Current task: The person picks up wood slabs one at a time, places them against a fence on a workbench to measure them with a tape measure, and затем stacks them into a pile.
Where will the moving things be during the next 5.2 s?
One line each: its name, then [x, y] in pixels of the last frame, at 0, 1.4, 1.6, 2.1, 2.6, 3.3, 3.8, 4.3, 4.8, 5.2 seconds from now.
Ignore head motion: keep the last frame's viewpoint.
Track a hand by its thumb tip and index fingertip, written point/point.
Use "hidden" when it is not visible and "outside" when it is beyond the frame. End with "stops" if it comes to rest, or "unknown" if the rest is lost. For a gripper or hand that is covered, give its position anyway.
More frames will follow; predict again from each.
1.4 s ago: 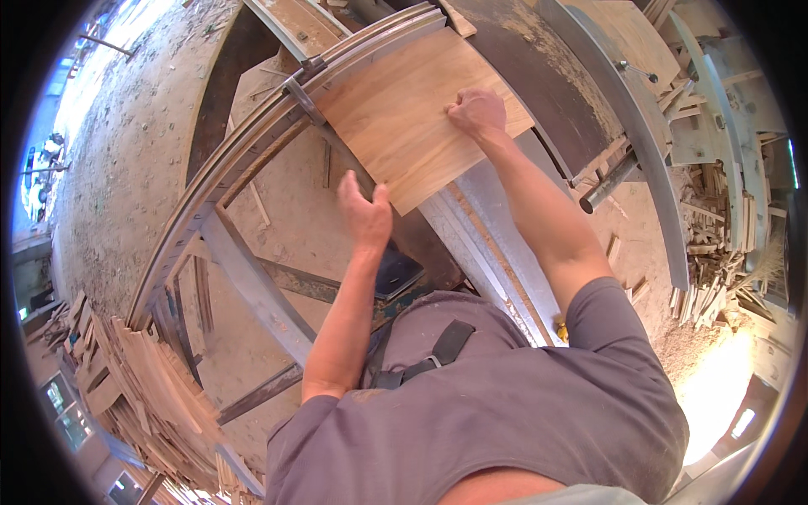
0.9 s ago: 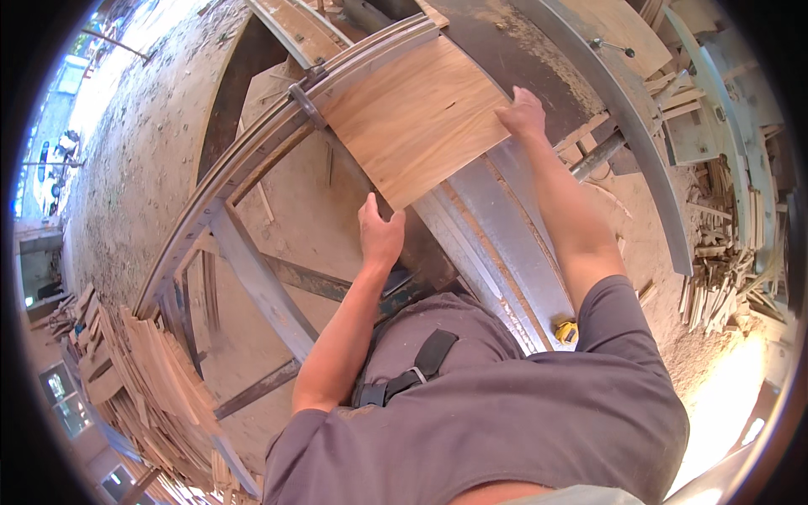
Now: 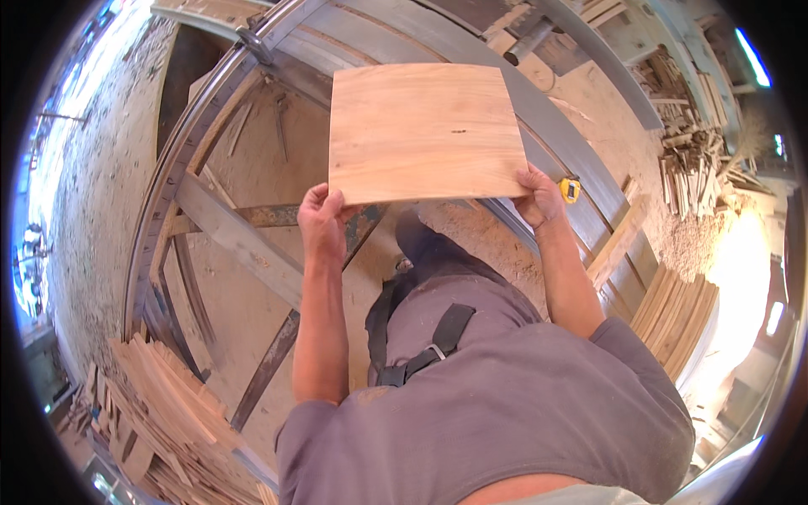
square light wood panel: [427, 133] [684, 354] [685, 352] [690, 353] [692, 355] [698, 353] [698, 353] hidden hidden hidden
left hand: [337, 191]/[336, 181] [653, 392]/[679, 358] [647, 398]/[681, 361] [666, 389]/[690, 358] [667, 394]/[688, 366] [687, 351]/[689, 328] [596, 437]/[606, 435] [516, 484]/[521, 483] [492, 489]/[492, 491] [493, 493]/[496, 491]
right hand: [519, 170]/[505, 157] [643, 411]/[643, 405] [657, 405]/[663, 403] [665, 395]/[668, 398] [661, 402]/[663, 406] [534, 418]/[533, 415] [451, 459]/[448, 456] [448, 474]/[442, 479] [452, 469]/[440, 477] [479, 492]/[468, 485]

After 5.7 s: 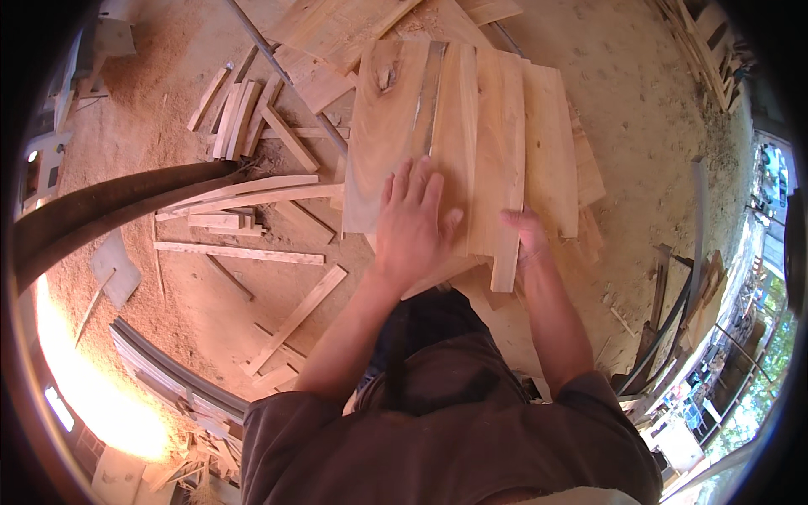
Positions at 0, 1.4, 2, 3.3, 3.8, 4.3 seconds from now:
glued wood panel with a round knot: [436, 151] [487, 154] [487, 154] [487, 156] [473, 159] [479, 211]
thick rough wood panel: [341, 25] [362, 3] stops
left hand: [458, 212]/[438, 178] [323, 68]/[324, 68] [313, 49]/[309, 52] [415, 81]/[403, 68] [402, 79]/[392, 86] [373, 176]/[364, 168]
right hand: [501, 212]/[488, 192] [452, 231]/[465, 192] [451, 232]/[464, 191] [449, 233]/[458, 194] [449, 242]/[473, 203] [529, 282]/[536, 276]

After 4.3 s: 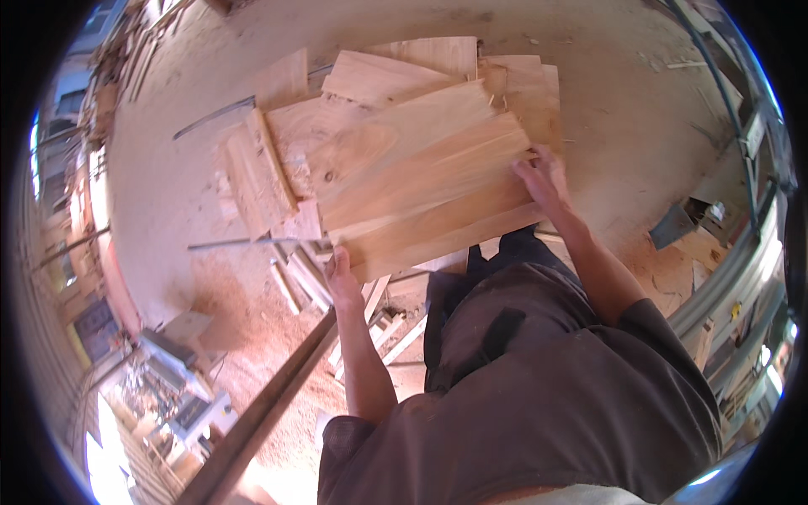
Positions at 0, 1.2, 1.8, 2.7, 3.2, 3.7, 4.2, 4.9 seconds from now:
glued wood panel with a round knot: [423, 177] [709, 137] [758, 212] [764, 230] [760, 228] [756, 230] [762, 234] [765, 230]
left hand: [341, 246]/[345, 242] [695, 113]/[685, 82] [771, 177]/[776, 173] [771, 191]/[774, 190] [769, 205]/[766, 203] [763, 203]/[759, 196] [782, 199]/[779, 186] unknown
right hand: [518, 163]/[525, 149] [754, 218]/[758, 208] [777, 269]/[780, 262] [773, 288]/[775, 282] [768, 258]/[772, 265] [754, 243]/[763, 242] [758, 240]/[766, 239] [761, 237]/[769, 237]

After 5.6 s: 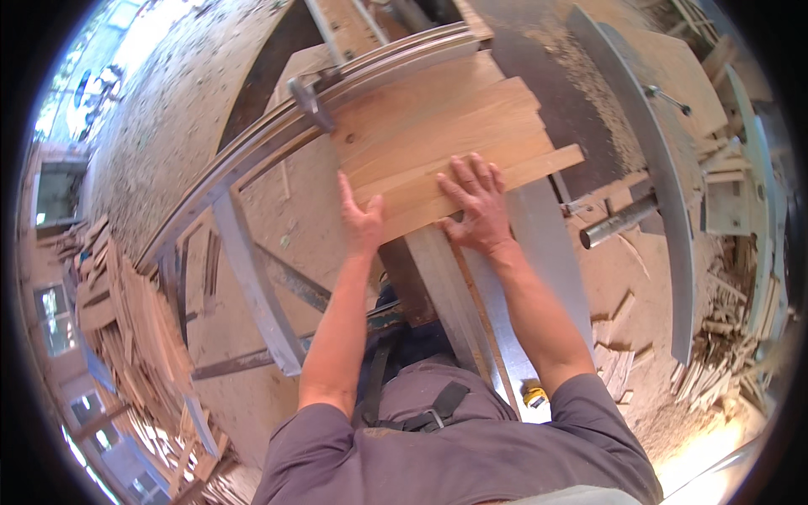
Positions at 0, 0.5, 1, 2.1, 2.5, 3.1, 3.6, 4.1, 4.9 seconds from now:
glued wood panel with a round knot: [442, 145] [439, 143] [444, 253] [449, 260] [449, 260] [449, 260] [447, 257] [454, 256] [454, 179]
yellow tape measure: [534, 395] [534, 395] [534, 395] [421, 279] [555, 196] [570, 190] [513, 294] [517, 356] [518, 397]
left hand: [380, 196]/[343, 174] [373, 179]/[341, 158] [351, 298]/[327, 274] [399, 284]/[400, 275] [336, 211]/[325, 195] [338, 211]/[325, 203] [349, 262]/[359, 257] [357, 278]/[362, 260] [341, 138]/[322, 136]
right hand: [444, 221]/[443, 179] [538, 167]/[560, 145] [538, 377]/[565, 357] [413, 295]/[416, 275] [548, 195]/[548, 174] [563, 192]/[570, 166] [503, 309]/[512, 268] [525, 375]/[527, 344] [464, 281]/[463, 246]

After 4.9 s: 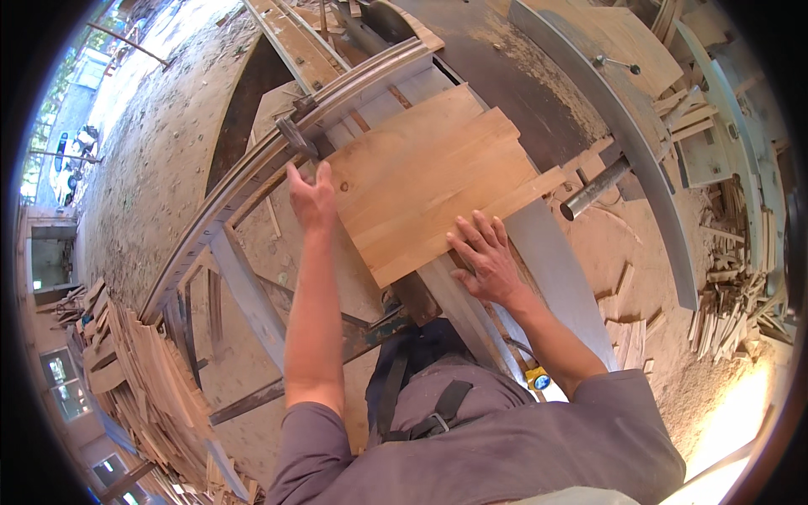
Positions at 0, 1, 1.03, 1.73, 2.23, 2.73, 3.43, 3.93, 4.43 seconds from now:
glued wood panel with a round knot: [432, 183] [417, 153] [416, 154] [415, 154] [409, 153] stops
sliding saw table with fence: [499, 278] [499, 278] [499, 278] [499, 278] [499, 278] [475, 248] [474, 248] [475, 241] [476, 248]
left hand: [323, 163]/[306, 165] [342, 192]/[340, 204] [341, 193]/[340, 205] [340, 190]/[328, 188] [274, 171]/[248, 153] [296, 147]/[279, 136] [294, 149]/[273, 130] stops
right hand: [460, 274]/[452, 241] [437, 217]/[432, 180] [437, 217]/[432, 181] [437, 209]/[433, 177] [422, 179]/[422, 154] [427, 175]/[430, 154] [419, 174]/[426, 143] stops

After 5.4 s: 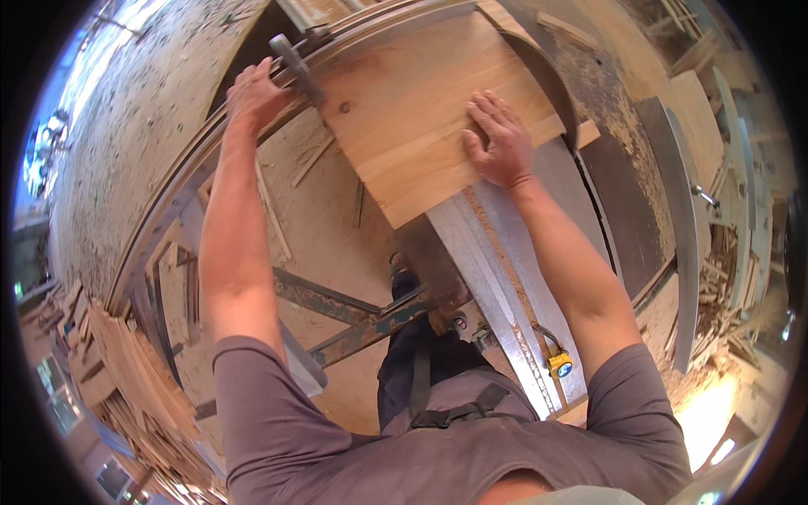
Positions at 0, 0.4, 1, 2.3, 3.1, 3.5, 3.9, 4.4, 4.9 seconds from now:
glued wood panel with a round knot: [436, 114] [438, 121] [434, 127] [529, 159] [454, 132] [453, 133] [451, 133] stops
left hand: [295, 90]/[266, 59] [299, 93]/[276, 62] [335, 145]/[300, 124] [425, 191]/[422, 174] [374, 166]/[357, 161] [369, 160]/[356, 157] [360, 156]/[347, 154] [398, 149]/[375, 123] [382, 161]/[359, 139]
right hand: [470, 132]/[472, 105] [474, 133]/[473, 108] [515, 131]/[522, 107] [615, 144]/[605, 147] [544, 140]/[536, 138] [539, 145]/[528, 145] [534, 145]/[524, 159] [536, 158]/[544, 177] [535, 129]/[553, 123]

